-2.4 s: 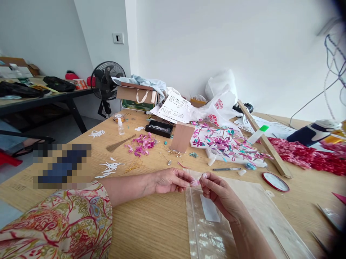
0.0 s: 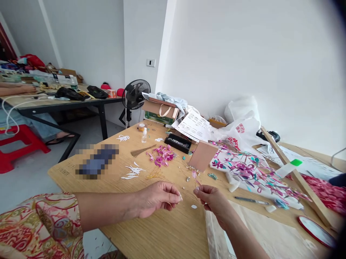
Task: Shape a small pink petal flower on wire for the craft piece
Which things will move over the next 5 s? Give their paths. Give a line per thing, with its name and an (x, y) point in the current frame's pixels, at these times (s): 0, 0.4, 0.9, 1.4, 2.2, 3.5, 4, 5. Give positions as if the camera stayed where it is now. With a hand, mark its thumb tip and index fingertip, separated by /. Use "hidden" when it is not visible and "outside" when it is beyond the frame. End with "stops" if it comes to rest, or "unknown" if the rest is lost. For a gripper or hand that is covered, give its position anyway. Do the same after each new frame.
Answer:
pale pink petal flower on gold wire: (195, 175) (184, 170) (206, 176) (260, 198) (239, 193) (207, 180) (208, 179) (207, 173)
left hand: (181, 201)/(180, 199) (172, 207)/(171, 208) (175, 223)/(180, 224) (182, 229)/(187, 235) (186, 238)/(194, 247) (173, 232)/(182, 238) (173, 232)/(181, 238) (195, 171)/(198, 175)
right hand: (192, 189)/(198, 196) (185, 185)/(192, 189) (207, 191)/(215, 197) (259, 213)/(267, 226) (242, 210)/(255, 222) (215, 191)/(215, 191) (217, 190)/(220, 192) (214, 189)/(216, 190)

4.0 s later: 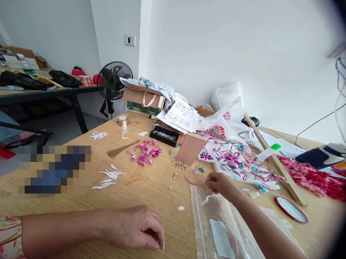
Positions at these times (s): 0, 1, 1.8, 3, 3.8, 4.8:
pale pink petal flower on gold wire: (196, 173) (194, 172) (187, 180) (186, 191) (185, 197) (181, 199)
left hand: (156, 251)/(165, 257) (180, 173)/(184, 175) (186, 177)/(189, 182) (188, 189)/(187, 194) (187, 193)/(185, 197) (180, 192)/(181, 194)
right hand: (204, 182)/(207, 185) (202, 190)/(204, 190) (194, 202)/(195, 201) (193, 205)/(190, 207) (190, 207)/(192, 214) unknown

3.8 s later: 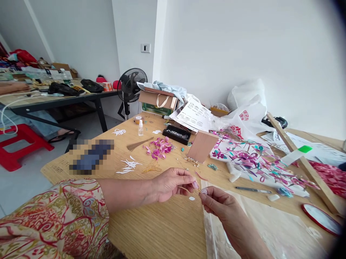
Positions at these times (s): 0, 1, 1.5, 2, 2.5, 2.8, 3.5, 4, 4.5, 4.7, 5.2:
pale pink petal flower on gold wire: (195, 184) (191, 185) (190, 185) (189, 186) (191, 189) (190, 188) (187, 181) (192, 183) stops
left hand: (197, 179)/(195, 184) (191, 178)/(192, 183) (188, 179)/(190, 182) (188, 180)/(190, 184) (190, 183)/(192, 188) (190, 182)/(190, 187) (188, 177)/(188, 181) (190, 179)/(192, 183) (190, 179)/(192, 182) (189, 178)/(192, 183) (190, 182)/(193, 187)

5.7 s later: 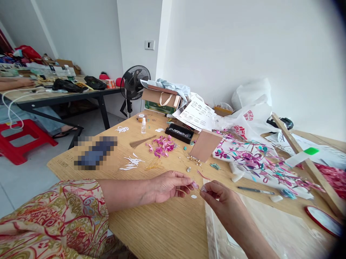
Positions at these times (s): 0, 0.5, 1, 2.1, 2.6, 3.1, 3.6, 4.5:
pale pink petal flower on gold wire: (195, 186) (195, 184) (196, 184) (197, 186) (197, 185) (214, 175) (213, 171) (213, 171)
left hand: (194, 180)/(196, 187) (193, 180)/(197, 186) (194, 180)/(198, 186) (195, 183)/(199, 187) (195, 183)/(199, 187) (192, 189)/(194, 190) (187, 193)/(188, 196) (185, 195)/(187, 199)
right hand: (201, 190)/(204, 200) (202, 190)/(205, 198) (203, 190)/(206, 198) (203, 190)/(207, 199) (204, 190)/(206, 199) (222, 181)/(222, 186) (221, 175)/(219, 179) (220, 175)/(220, 180)

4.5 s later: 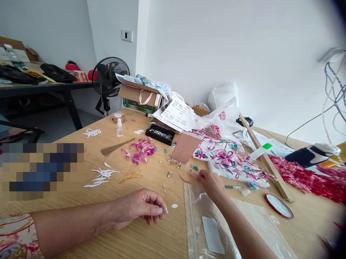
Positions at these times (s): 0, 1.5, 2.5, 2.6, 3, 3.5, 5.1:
left hand: (163, 212)/(166, 215) (163, 212)/(166, 214) (167, 214)/(173, 214) (171, 206)/(180, 201) (188, 190)/(194, 178) (193, 188)/(197, 175) (165, 166)/(162, 169)
right hand: (199, 176)/(199, 181) (198, 174)/(199, 180) (209, 182)/(206, 185) (208, 180)/(205, 184) (204, 180)/(199, 182) (204, 179)/(197, 180) (205, 179)/(199, 175)

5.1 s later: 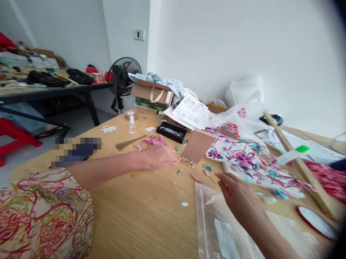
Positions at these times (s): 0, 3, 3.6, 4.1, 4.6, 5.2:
small pink petal: hidden (172, 150) (208, 190) (209, 198) (206, 211) (206, 209)
left hand: (175, 164)/(172, 166) (171, 152)/(173, 152) (212, 194)/(210, 194) (210, 204)/(202, 207) (203, 211)/(204, 212) (206, 212)/(203, 213)

